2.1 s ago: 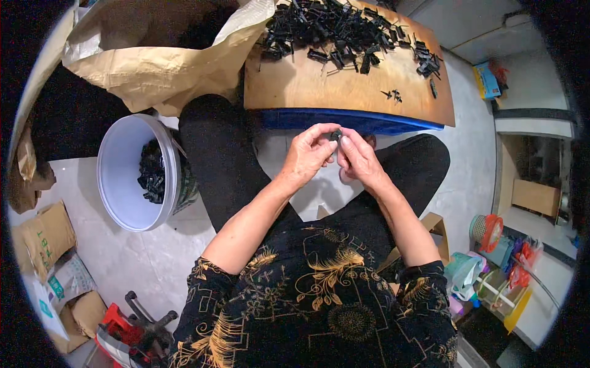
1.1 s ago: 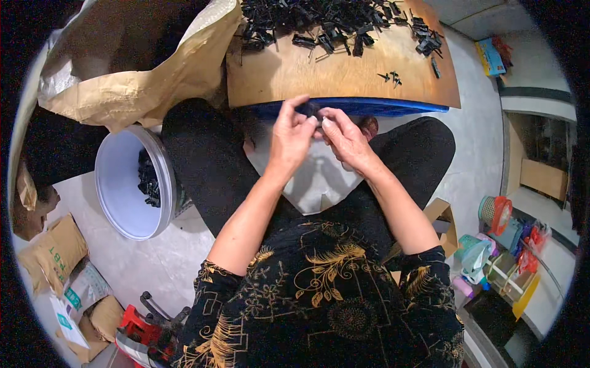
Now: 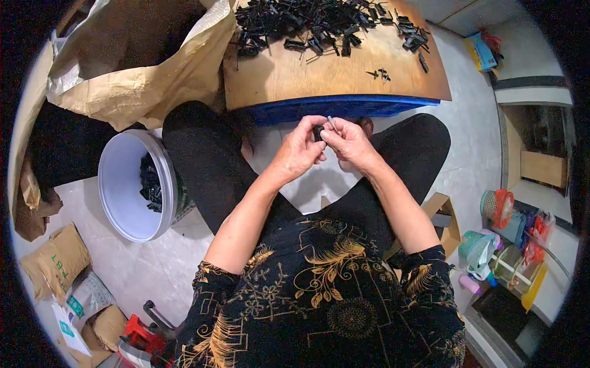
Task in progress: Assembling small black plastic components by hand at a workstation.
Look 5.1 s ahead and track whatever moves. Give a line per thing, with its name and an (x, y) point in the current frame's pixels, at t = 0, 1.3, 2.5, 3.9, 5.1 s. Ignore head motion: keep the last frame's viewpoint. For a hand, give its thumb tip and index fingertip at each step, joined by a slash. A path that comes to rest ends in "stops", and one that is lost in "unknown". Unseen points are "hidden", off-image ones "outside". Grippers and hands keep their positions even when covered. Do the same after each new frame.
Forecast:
small black plastic component: (318, 133) (307, 133) (305, 171) hidden (305, 162)
small black plastic component: (347, 46) (348, 46) (325, 154) (309, 130) (325, 146)
thin metal trimming tool: (332, 124) (368, 54) hidden hidden (337, 122)
left hand: (327, 143)/(327, 124) (303, 111)/(304, 118) (327, 145)/(342, 139) (318, 140)/(311, 127) (324, 138)/(333, 122)
right hand: (322, 130)/(323, 135) (349, 54)/(365, 55) (348, 154)/(333, 138) (317, 138)/(318, 138) (325, 134)/(322, 131)

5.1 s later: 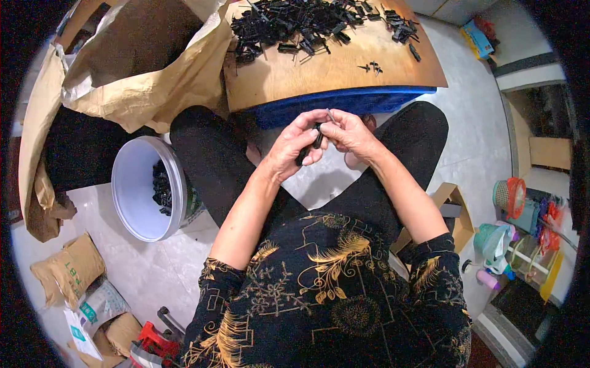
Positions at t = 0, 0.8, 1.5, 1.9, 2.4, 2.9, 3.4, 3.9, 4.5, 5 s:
small black plastic component: (318, 137) (315, 120) (310, 124) hidden hidden hidden hidden hidden hidden hidden
small black plastic component: (307, 47) (307, 47) (307, 47) (307, 47) (308, 57) (310, 120) (307, 128) (312, 133) (306, 129) (302, 120)
thin metal trimming tool: (331, 116) hidden hidden hidden hidden (328, 131) (318, 132) hidden hidden (329, 113)
left hand: (318, 130)/(327, 116) (315, 127)/(317, 114) (311, 126)/(312, 110) (182, 137)/(171, 118) (204, 148)/(171, 122) (320, 129)/(315, 109) (320, 133)/(313, 120) (319, 141)/(315, 128) (311, 137)/(306, 122) (301, 118)/(301, 104)
right hand: (321, 128)/(319, 126) (321, 122)/(314, 120) (313, 121)/(308, 117) (324, 67)/(321, 55) (320, 67)/(321, 62) (325, 138)/(322, 132) (324, 130)/(322, 129) (320, 136)/(321, 140) (312, 132)/(314, 133) (321, 119)/(321, 122)

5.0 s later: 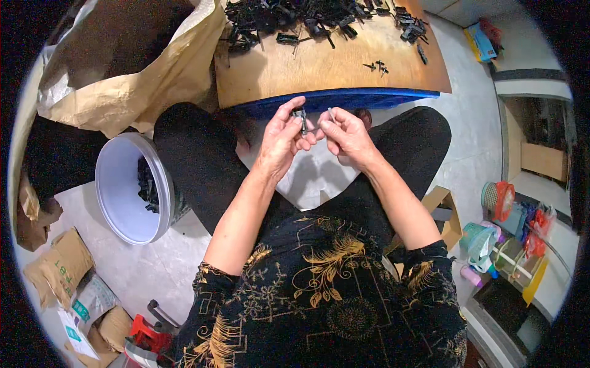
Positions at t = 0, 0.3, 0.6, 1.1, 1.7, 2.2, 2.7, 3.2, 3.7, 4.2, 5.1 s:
small black plastic component: (301, 120) (320, 142) (322, 135) (317, 122) (316, 126) (303, 115) hidden hidden hidden hidden hidden
small black plastic component: (288, 39) (288, 39) (288, 39) (288, 39) (288, 39) (288, 39) (295, 62) (319, 132) (321, 134) (318, 125) (315, 132)
thin metal trimming tool: (331, 114) (333, 118) (335, 121) hidden hidden hidden (313, 62) (336, 131) (332, 132) hidden hidden
left hand: (301, 118)/(300, 101) (322, 138)/(334, 125) (326, 144)/(332, 124) (316, 131)/(320, 115) (316, 134)/(319, 117) (309, 116)/(309, 107) (295, 114)/(290, 101) (334, 148)/(326, 125) (334, 146)/(328, 126) (326, 136)/(321, 115) (320, 140)/(314, 126)
right hand: (322, 121)/(321, 122) (326, 133)/(318, 126) (323, 131)/(320, 125) (323, 127)/(315, 122) (320, 129)/(314, 122) (304, 60)/(302, 52) (308, 70)/(308, 73) (328, 143)/(329, 146) (326, 145)/(322, 132) (332, 126)/(324, 132) (321, 134)/(325, 138)

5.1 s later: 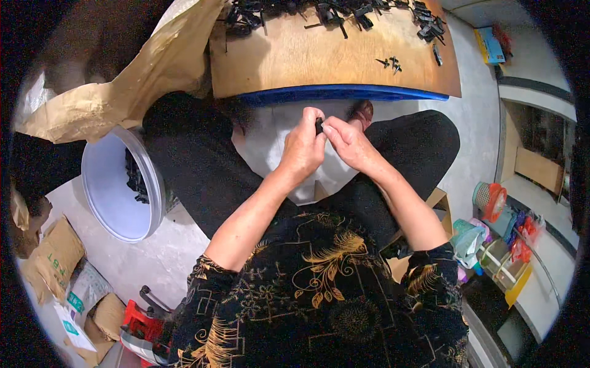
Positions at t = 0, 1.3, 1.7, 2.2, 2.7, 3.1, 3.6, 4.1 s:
small black plastic component: (319, 126) (331, 136) (330, 129) (323, 117) (321, 118) (318, 117) (133, 133) hidden
thin metal trimming tool: hidden (346, 117) (344, 118) hidden hidden hidden hidden (348, 16)
left hand: (323, 135)/(319, 120) (333, 130)/(343, 120) (336, 140)/(339, 116) (324, 129)/(325, 108) (324, 125)/(325, 106) (318, 123)/(321, 104) (140, 146)/(126, 119) (120, 161)/(98, 152)
right hand: (325, 129)/(329, 132) (338, 126)/(330, 123) (335, 124)/(329, 119) (339, 115)/(326, 114) (329, 121)/(321, 113) (321, 119)/(313, 115) (337, 33)/(345, 18) (333, 22)/(339, 28)

